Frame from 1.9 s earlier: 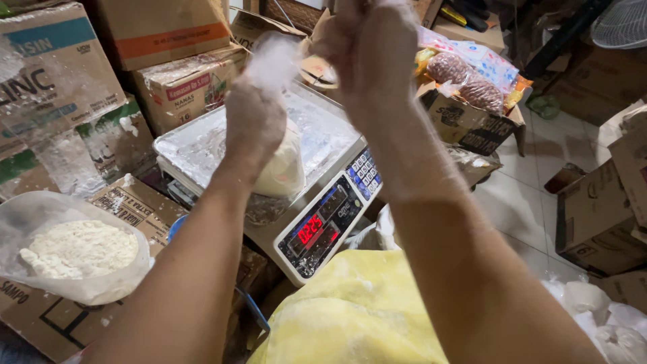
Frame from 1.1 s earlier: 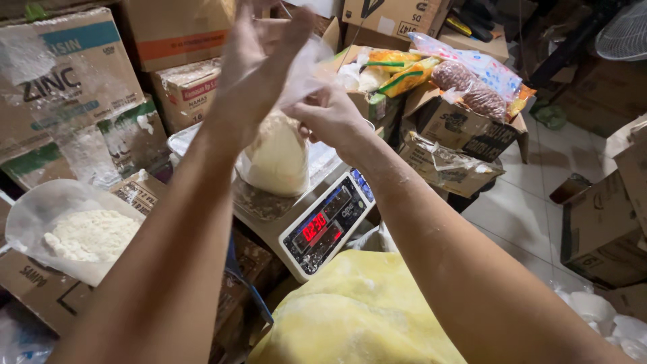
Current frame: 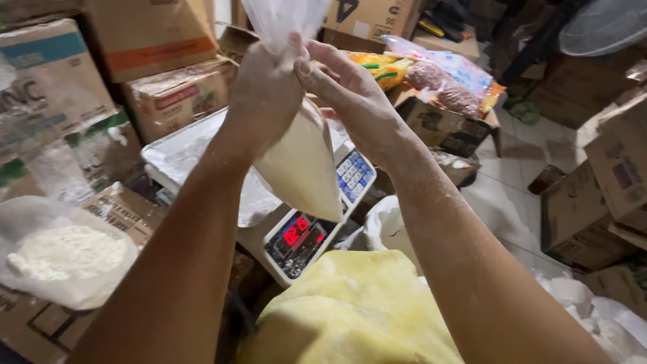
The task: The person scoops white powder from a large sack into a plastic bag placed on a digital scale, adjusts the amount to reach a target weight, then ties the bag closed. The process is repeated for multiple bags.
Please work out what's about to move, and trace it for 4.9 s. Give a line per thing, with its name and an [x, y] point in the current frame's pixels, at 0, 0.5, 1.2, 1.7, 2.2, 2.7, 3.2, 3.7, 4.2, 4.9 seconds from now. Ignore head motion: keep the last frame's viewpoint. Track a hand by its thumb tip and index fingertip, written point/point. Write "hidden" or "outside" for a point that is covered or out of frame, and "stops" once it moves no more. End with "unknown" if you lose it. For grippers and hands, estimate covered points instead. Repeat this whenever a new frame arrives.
clear plastic bag full of flour: [301, 162] [370, 235] [365, 267] [358, 274] [360, 279] [351, 267] [356, 270] [354, 262] [441, 267] [345, 247]
left hand: [291, 41]/[302, 67] [394, 159]/[389, 168] [383, 201]/[382, 214] [388, 230]/[376, 237] [379, 238]/[368, 243] [375, 238]/[369, 242] [388, 255]/[378, 249] [381, 242]/[383, 238] [405, 179]/[411, 186] [365, 212]/[366, 210]
right hand: [310, 74]/[299, 50] [407, 127]/[379, 140] [428, 182]/[441, 163] [401, 206]/[388, 222] [380, 222]/[382, 259] [369, 238]/[370, 270] [410, 255]/[413, 265] [413, 241]/[393, 239] [398, 239]/[381, 233] [370, 226]/[359, 236]

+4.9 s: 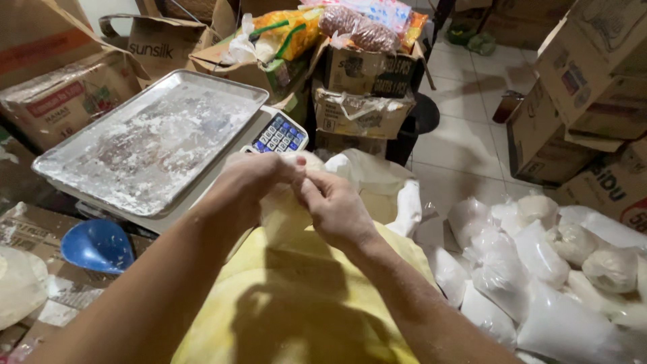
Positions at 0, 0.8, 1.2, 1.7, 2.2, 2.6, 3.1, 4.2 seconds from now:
clear plastic bag full of flour: [283, 207] [256, 270] [258, 298] [261, 312] [247, 319] [242, 308] [250, 301] [255, 297]
left hand: [296, 168]/[300, 166] [266, 219]/[271, 210] [251, 228]/[251, 221] [239, 231]/[243, 218] [236, 251]/[246, 226] [216, 245]/[212, 237] [220, 236]/[199, 220] [236, 236]/[201, 211]
right hand: [301, 181]/[293, 193] [285, 202]/[283, 219] [274, 200]/[260, 213] [250, 245]/[246, 223] [233, 248]/[241, 238] [236, 252]/[241, 243] [249, 240]/[245, 234] [252, 241]/[252, 235]

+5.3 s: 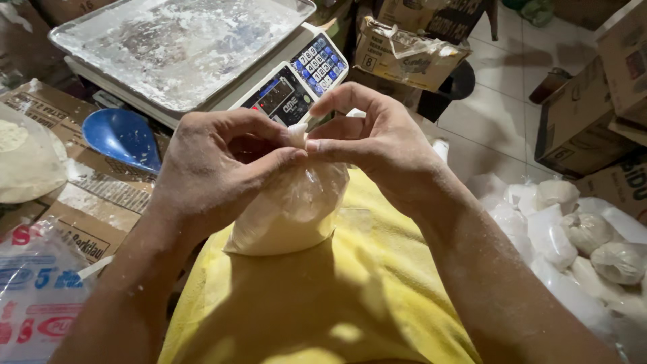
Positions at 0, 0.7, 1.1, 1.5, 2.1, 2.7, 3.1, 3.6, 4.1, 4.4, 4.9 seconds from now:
clear plastic bag full of flour: [290, 205] [282, 207] [292, 210] [281, 197] [279, 192] [285, 201] [290, 182] [315, 174] [434, 177] [489, 256] [578, 253]
left hand: [297, 156]/[296, 144] [273, 127]/[274, 132] [288, 118]/[281, 112] [274, 138]/[294, 113] [292, 110]/[295, 133] [288, 134]/[302, 153] [281, 165]/[275, 122] [315, 166]/[289, 146] [456, 165]/[418, 141] [504, 251]/[473, 217] [523, 293]/[508, 256]
right hand: [316, 149]/[315, 115] [298, 171]/[295, 151] [288, 142]/[293, 142] [289, 108]/[300, 144] [296, 77]/[298, 126] [313, 78]/[328, 116] [325, 156]/[303, 131] [332, 170]/[313, 165] [464, 186]/[431, 184] [496, 269]/[476, 262] [599, 281]/[606, 275]

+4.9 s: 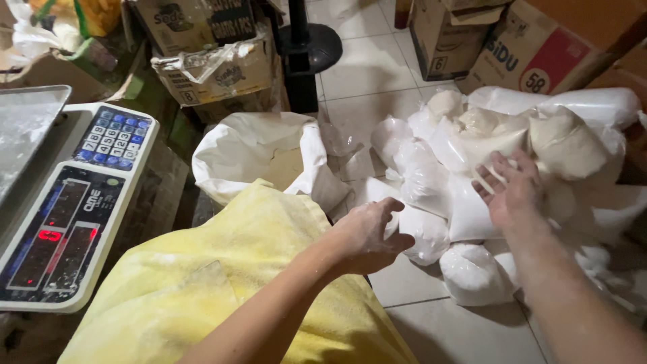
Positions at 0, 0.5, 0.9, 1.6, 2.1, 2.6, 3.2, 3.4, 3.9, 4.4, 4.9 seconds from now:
clear plastic bag full of flour: [485, 147] [469, 167] stops
clear plastic bag: hidden hidden hidden hidden hidden outside outside outside outside outside [3, 341]
left hand: [411, 243]/[396, 207] [390, 248]/[381, 219] [381, 252]/[372, 221] [207, 245]/[217, 281] outside outside outside outside outside outside [4, 355]/outside
right hand: [506, 166]/[514, 154] [450, 193]/[452, 183] [439, 190]/[438, 178] [365, 181]/[364, 171] [157, 220]/[158, 202] outside outside outside outside outside outside

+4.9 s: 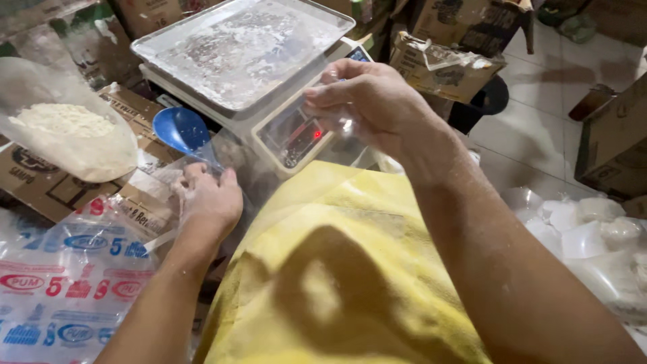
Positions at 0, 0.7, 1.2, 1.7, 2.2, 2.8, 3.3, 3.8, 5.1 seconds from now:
clear plastic bag: [273, 157] [298, 162] [303, 169] [298, 178] [305, 184] [314, 187] [314, 176] [322, 157] [308, 167]
left hand: [229, 165]/[200, 164] [213, 189]/[192, 181] [238, 161]/[234, 167] [290, 140]/[281, 148] [307, 147]/[298, 162] [307, 162]/[297, 162] [276, 153]/[283, 161] [280, 139]/[288, 141] [263, 151]/[265, 127]
right hand: [316, 88]/[330, 86] [387, 115]/[393, 112] [365, 119]/[389, 93] [286, 172]/[289, 171] [293, 181]/[297, 185] [303, 151]/[299, 160] [355, 139]/[331, 146] [367, 138]/[365, 137] [330, 159]/[316, 153]

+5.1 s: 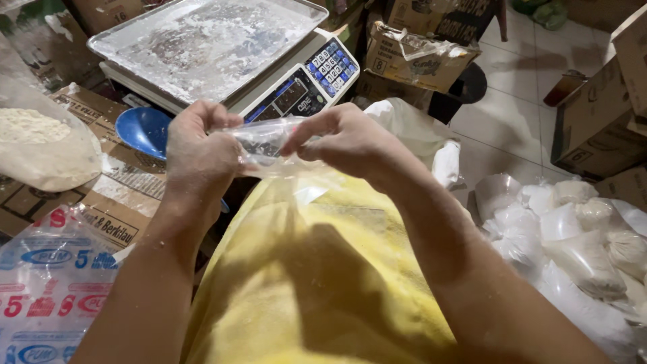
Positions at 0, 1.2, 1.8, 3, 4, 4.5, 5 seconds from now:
clear plastic bag: [281, 167] [217, 186] [184, 207] [256, 150] [276, 139] [279, 125] [255, 19]
translucent plastic scoop: [40, 133] [40, 133] [47, 120] [213, 54] [301, 43] [374, 34] [379, 121]
left hand: [234, 152]/[234, 128] [159, 209]/[180, 183] [141, 235]/[157, 207] [201, 126]/[210, 129] [264, 59]/[279, 65] [259, 64]/[270, 33] outside
right hand: [304, 158]/[290, 152] [115, 94]/[132, 87] [84, 129]/[126, 145] [234, 21]/outside [275, 32]/[315, 14] outside/[410, 1] [410, 103]/[406, 122]

